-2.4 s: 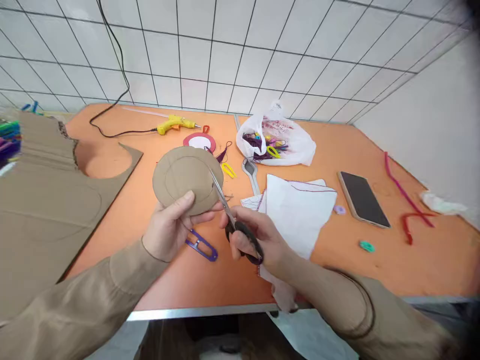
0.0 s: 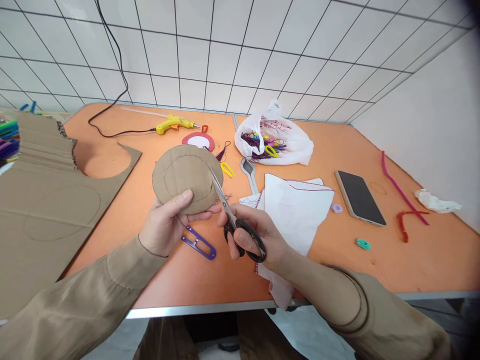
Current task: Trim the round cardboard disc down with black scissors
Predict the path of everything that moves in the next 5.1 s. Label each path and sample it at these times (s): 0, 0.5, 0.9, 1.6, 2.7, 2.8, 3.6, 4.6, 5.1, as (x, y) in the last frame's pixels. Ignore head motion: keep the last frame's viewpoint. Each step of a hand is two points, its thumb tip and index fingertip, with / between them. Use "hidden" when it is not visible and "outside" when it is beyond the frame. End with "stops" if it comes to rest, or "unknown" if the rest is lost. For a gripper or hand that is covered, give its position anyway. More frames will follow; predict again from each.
right hand: (231, 232)/(223, 228) (228, 233)/(223, 229) (222, 236)/(224, 228) (226, 235)/(224, 230) (226, 237)/(226, 230) (224, 238)/(225, 230) (238, 234)/(225, 232) (225, 240)/(224, 231) (223, 235)/(226, 230)

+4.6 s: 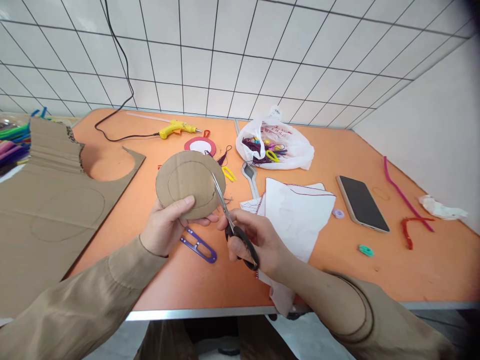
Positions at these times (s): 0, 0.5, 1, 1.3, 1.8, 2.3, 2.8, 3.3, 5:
round cardboard disc: (191, 184) (190, 185) (191, 186) (184, 179) (192, 185) (208, 203) (188, 187) (184, 185) (190, 189)
black-handled scissors: (232, 224) (233, 225) (234, 222) (229, 224) (242, 207) (247, 199) (245, 228) (234, 225) (248, 206)
left hand: (199, 197)/(204, 191) (198, 197)/(204, 192) (198, 197)/(204, 194) (192, 189)/(197, 184) (197, 196)/(202, 176) (208, 204)/(216, 192) (183, 178)/(187, 174) (179, 176)/(184, 174) (191, 184)/(194, 177)
right hand: (225, 243)/(224, 234) (223, 238)/(227, 233) (223, 236)/(229, 234) (221, 242)/(223, 232) (229, 218)/(230, 210) (230, 213)/(234, 201) (253, 255)/(229, 240) (237, 239)/(227, 241) (228, 216)/(233, 203)

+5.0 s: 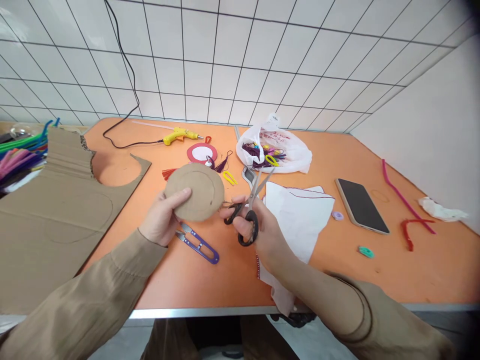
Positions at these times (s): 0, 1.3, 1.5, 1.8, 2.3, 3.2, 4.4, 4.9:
round cardboard disc: (194, 192) (215, 225) (216, 222) (212, 227) (207, 217) (214, 215) (189, 177) (189, 174)
black-handled scissors: (248, 208) (249, 205) (254, 205) (247, 207) (255, 198) (249, 204) (238, 221) (235, 220)
right hand: (230, 217)/(234, 206) (234, 219)/(236, 205) (236, 215)/(239, 206) (231, 218)/(233, 206) (244, 205)/(242, 201) (234, 216)/(235, 210) (242, 232)/(230, 232) (240, 229)/(225, 235)

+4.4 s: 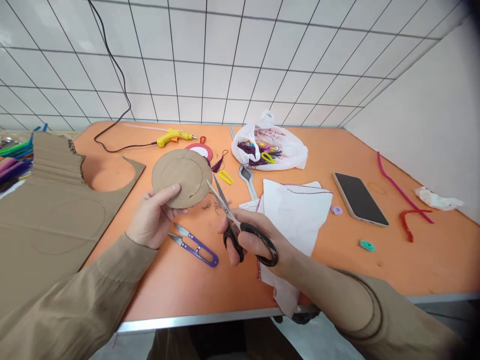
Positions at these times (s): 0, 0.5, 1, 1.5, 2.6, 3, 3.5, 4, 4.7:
round cardboard disc: (182, 178) (182, 176) (188, 182) (187, 183) (187, 181) (184, 183) stops
left hand: (183, 185)/(183, 180) (186, 185)/(185, 184) (196, 192)/(193, 183) (197, 194)/(193, 179) (196, 193)/(193, 187) (192, 191)/(188, 178) (184, 185)/(185, 180) (188, 188)/(190, 184) (185, 186)/(183, 178)
right hand: (238, 234)/(227, 234) (236, 230)/(222, 237) (229, 237)/(220, 231) (223, 237)/(220, 230) (230, 234)/(221, 230) (229, 233)/(221, 231) (230, 233)/(220, 235) (228, 235)/(221, 231) (235, 231)/(223, 234)

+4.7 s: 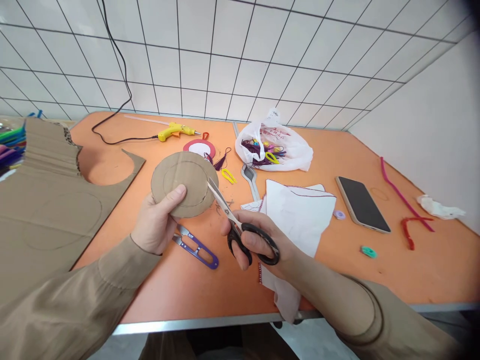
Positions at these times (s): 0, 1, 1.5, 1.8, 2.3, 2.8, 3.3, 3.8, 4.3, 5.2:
left hand: (187, 184)/(185, 175) (181, 180)/(181, 174) (179, 177)/(178, 170) (179, 177)/(179, 169) (189, 187)/(189, 177) (192, 190)/(191, 173) (187, 188)/(186, 168) (183, 181)/(186, 172) (183, 181)/(185, 175) (186, 184)/(185, 175)

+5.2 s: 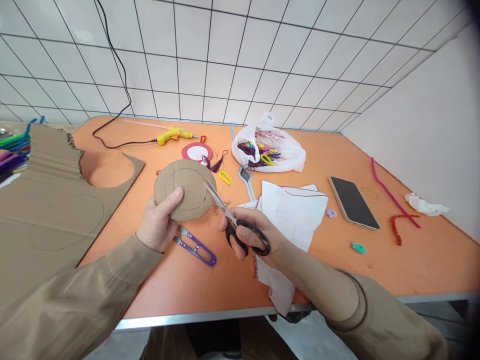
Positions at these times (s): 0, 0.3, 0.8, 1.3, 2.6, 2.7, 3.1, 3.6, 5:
right hand: (235, 229)/(223, 231) (232, 231)/(223, 232) (229, 232)/(224, 232) (220, 236)/(224, 231) (222, 234)/(224, 231) (223, 233)/(225, 232) (221, 233)/(223, 231) (239, 225)/(225, 232) (231, 230)/(229, 234)

